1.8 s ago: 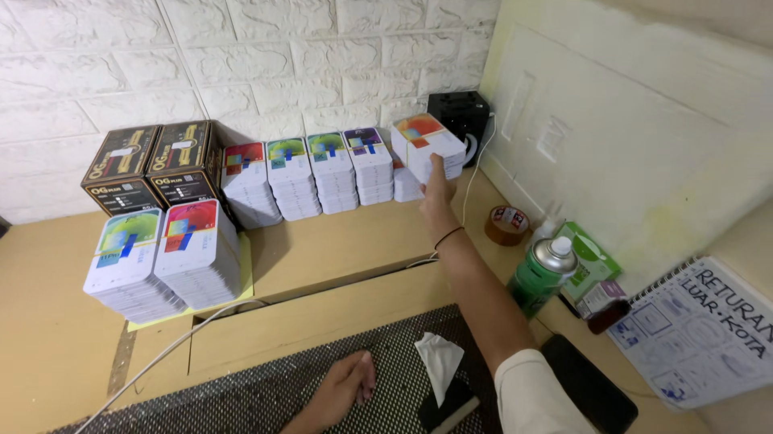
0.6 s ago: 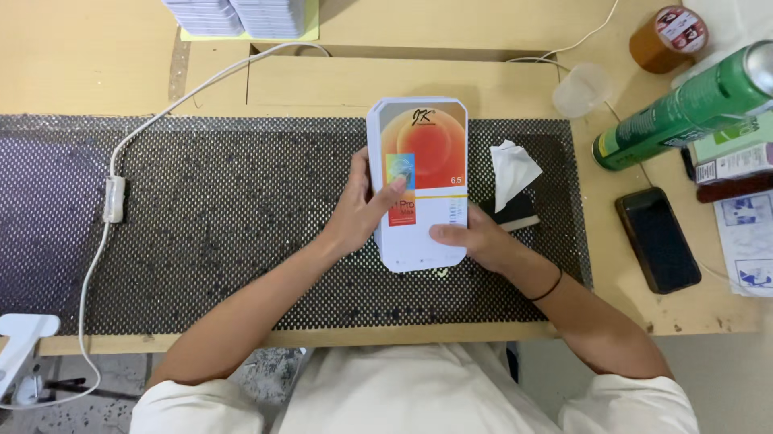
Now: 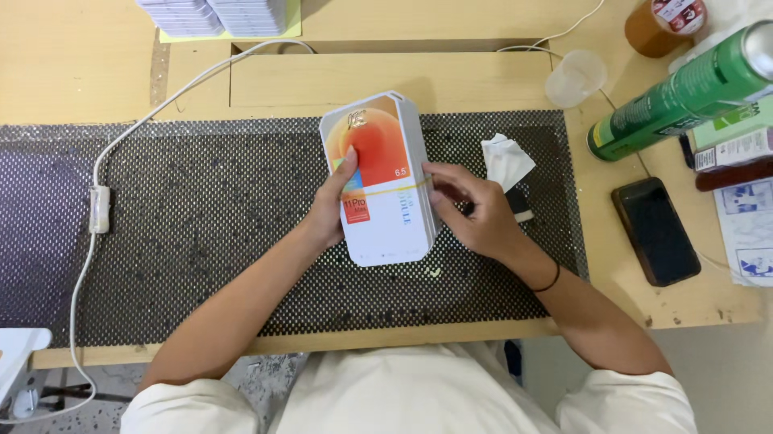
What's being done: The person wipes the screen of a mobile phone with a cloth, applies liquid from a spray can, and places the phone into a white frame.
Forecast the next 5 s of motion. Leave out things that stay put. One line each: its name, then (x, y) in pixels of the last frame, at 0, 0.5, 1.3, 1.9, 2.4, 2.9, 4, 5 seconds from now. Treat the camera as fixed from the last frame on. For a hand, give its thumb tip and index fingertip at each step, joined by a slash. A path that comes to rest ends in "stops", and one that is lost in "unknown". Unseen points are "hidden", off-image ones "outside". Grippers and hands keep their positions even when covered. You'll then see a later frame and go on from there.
stack of white and orange screen boxes: (378, 178) (400, 186) (431, 226) (440, 238) (384, 148) (419, 170) (420, 71) (399, 106)
yellow rubber band: (386, 189) (416, 192) (493, 170) (558, 108) (501, 135) (495, 145) stops
left hand: (366, 144)/(393, 147) (376, 173)/(383, 145) (408, 254)/(416, 201) (416, 265)/(428, 212) (391, 202)/(365, 134) (413, 225)/(387, 142) (437, 72)/(386, 78) (367, 163)/(357, 141)
right hand: (430, 195)/(420, 165) (445, 191)/(448, 187) (525, 161)/(529, 169) (562, 105)/(565, 115) (480, 134)/(497, 131) (426, 215)/(417, 199) (424, 92)/(424, 101) (498, 143)/(495, 140)

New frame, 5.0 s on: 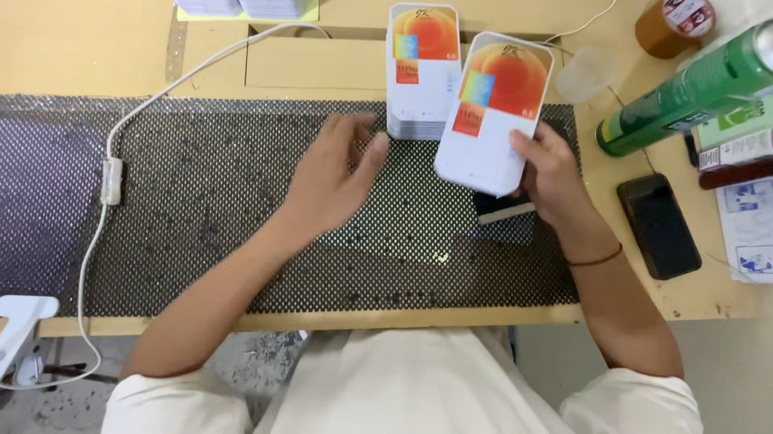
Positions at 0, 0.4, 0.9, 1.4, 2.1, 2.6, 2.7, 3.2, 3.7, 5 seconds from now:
white hinged screen box: (495, 113) (408, 213) (408, 214) (398, 213) (369, 211) stops
black phone screen panel: hidden hidden hidden (407, 216) (407, 217) (407, 216) (406, 216) (419, 213) (429, 200) (428, 202)
left hand: (385, 142)/(374, 122) (440, 290)/(384, 215) (445, 283)/(394, 222) (357, 276)/(354, 245) (388, 226)/(367, 212) (381, 202)/(375, 198) (382, 202)/(376, 192) (415, 219)/(401, 176) (414, 215)/(399, 178) (428, 222)/(395, 188)
right hand: (511, 131)/(507, 130) (424, 234)/(426, 219) (457, 251)/(453, 247) (449, 242)/(452, 239) (413, 169)/(415, 164) (408, 160)/(420, 159) (408, 157)/(419, 159) (446, 205)/(435, 185) (449, 203)/(438, 180) (447, 217)/(446, 199)

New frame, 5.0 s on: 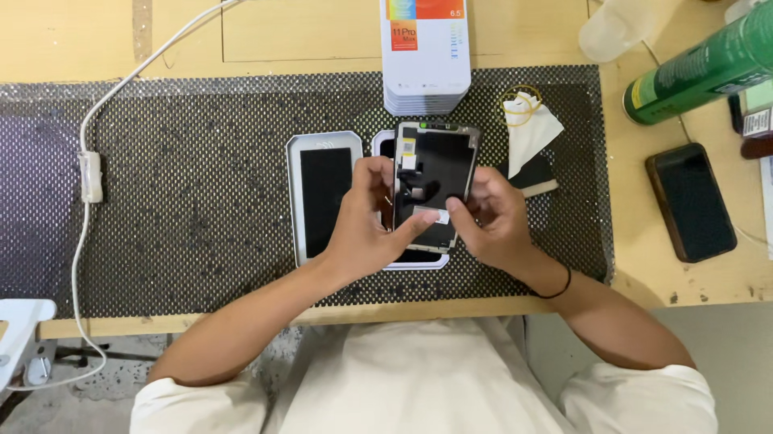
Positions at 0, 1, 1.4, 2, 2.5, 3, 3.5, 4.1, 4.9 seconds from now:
black phone screen panel: (432, 187) (463, 196) (467, 196) (461, 200) (447, 210) (447, 209) (444, 210) (450, 211) (460, 204)
left hand: (432, 213)/(394, 175) (418, 205)/(427, 206) (415, 201)/(429, 200) (409, 198)/(430, 195) (422, 206)/(423, 201) (421, 204)/(423, 201) (427, 215)/(421, 204) (429, 214)/(421, 208) (418, 193)/(426, 205)
right hand: (454, 202)/(453, 182) (440, 197)/(461, 179) (444, 192)/(470, 181) (442, 196)/(457, 167) (451, 211)/(456, 165) (448, 208)/(450, 175) (444, 210)/(447, 178) (439, 205)/(447, 190) (439, 193)/(458, 190)

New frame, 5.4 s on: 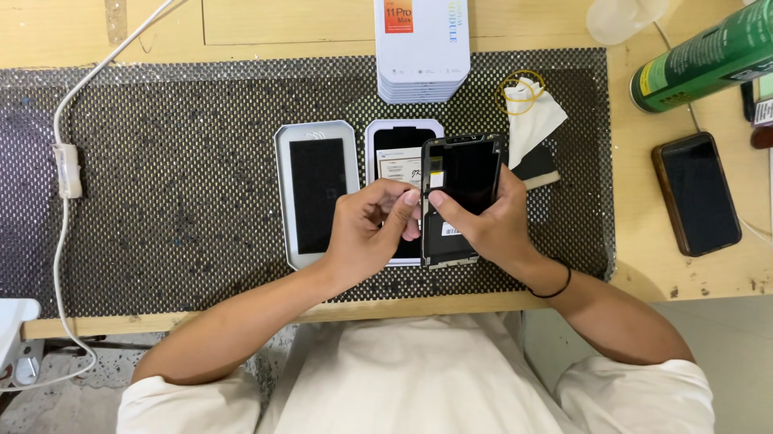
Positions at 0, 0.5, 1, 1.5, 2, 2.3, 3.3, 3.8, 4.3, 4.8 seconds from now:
white hinged screen box: (361, 194) (361, 194) (361, 194) (361, 194) (361, 194) (361, 194) (361, 194) (352, 191) (288, 188) (284, 186)
black phone screen panel: (460, 200) (464, 200) (455, 205) (447, 207) (444, 204) (443, 204) (468, 178) (474, 170) (451, 174) (431, 154)
white printed instruction card: (399, 171) (399, 171) (399, 171) (399, 171) (399, 171) (399, 171) (399, 171) (387, 201) (320, 179) (316, 199)
left hand: (414, 194)/(422, 201) (405, 193)/(424, 196) (422, 204)/(430, 195) (419, 200)/(417, 208) (412, 194)/(414, 202) (415, 194)/(415, 200) (416, 198)/(413, 196) (407, 270)/(398, 247) (412, 256)/(370, 201) (404, 212)/(414, 199)
right hand: (431, 187)/(463, 193) (435, 185)/(470, 194) (430, 197)/(460, 199) (445, 199)/(449, 187) (434, 205)/(440, 185) (439, 199)/(440, 179) (486, 171)/(476, 146) (493, 155)/(482, 128) (466, 160)/(463, 138) (491, 151)/(497, 111)

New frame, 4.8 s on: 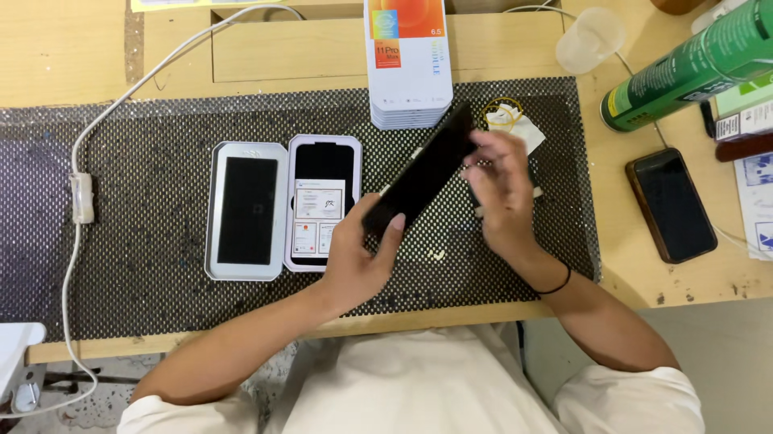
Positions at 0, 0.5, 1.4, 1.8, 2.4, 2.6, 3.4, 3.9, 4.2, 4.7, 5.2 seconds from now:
black phone screen panel: (419, 172) (444, 187) (412, 167) (382, 130) (400, 136) (405, 143) (414, 152) (406, 148) (399, 142) (374, 121) (362, 118)
clear protective film: hidden hidden (424, 186) (468, 194) (472, 202) (469, 208) (468, 213) (468, 212) (463, 205) (392, 239) (348, 249)
left hand: (397, 226)/(406, 214) (432, 254)/(420, 212) (420, 246)/(396, 201) (402, 217)/(366, 159) (403, 234)/(368, 163) (406, 236)/(372, 163) (405, 238)/(379, 175) (407, 236)/(377, 169) (402, 237)/(372, 170) (387, 214)/(351, 147) (386, 213)/(341, 144)
right hand: (473, 168)/(477, 133) (490, 148)/(492, 125) (464, 198)/(470, 201) (533, 179)/(538, 178) (539, 184)/(546, 183) (537, 185)/(543, 183) (532, 188)/(535, 185) (528, 190)/(531, 187) (524, 190)/(528, 188) (383, 298)/(384, 301) (263, 323)/(258, 296)

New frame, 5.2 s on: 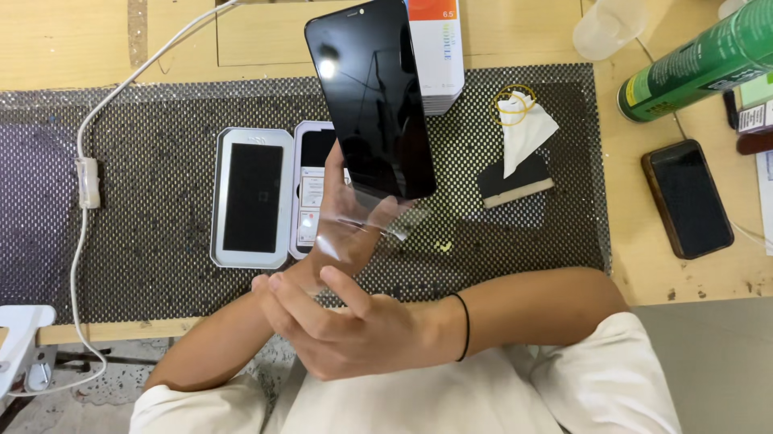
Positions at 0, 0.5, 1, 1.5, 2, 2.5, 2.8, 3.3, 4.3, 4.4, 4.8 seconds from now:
black phone screen panel: (372, 102) (373, 96) (422, 130) (427, 137) (428, 139) (430, 139) (430, 139) (430, 139) (434, 147) (433, 147) (451, 170)
clear protective film: (356, 239) (355, 231) (417, 160) (426, 140) (429, 138) (430, 140) (431, 138) (432, 141) (434, 147) (433, 147) (451, 170)
left hand: (396, 202)/(350, 129) (388, 214)/(340, 138) (418, 212)/(395, 144) (421, 217)/(400, 151) (417, 217)/(400, 155) (412, 215)/(400, 155) (410, 214)/(400, 154) (409, 214)/(398, 156) (410, 221)/(405, 163) (413, 224)/(408, 164) (425, 245)/(428, 188)
right hand: (269, 313)/(264, 285) (340, 311)/(333, 297) (447, 101)/(447, 111) (455, 60)/(452, 64) (450, 57)/(444, 63) (454, 58)/(451, 62) stops

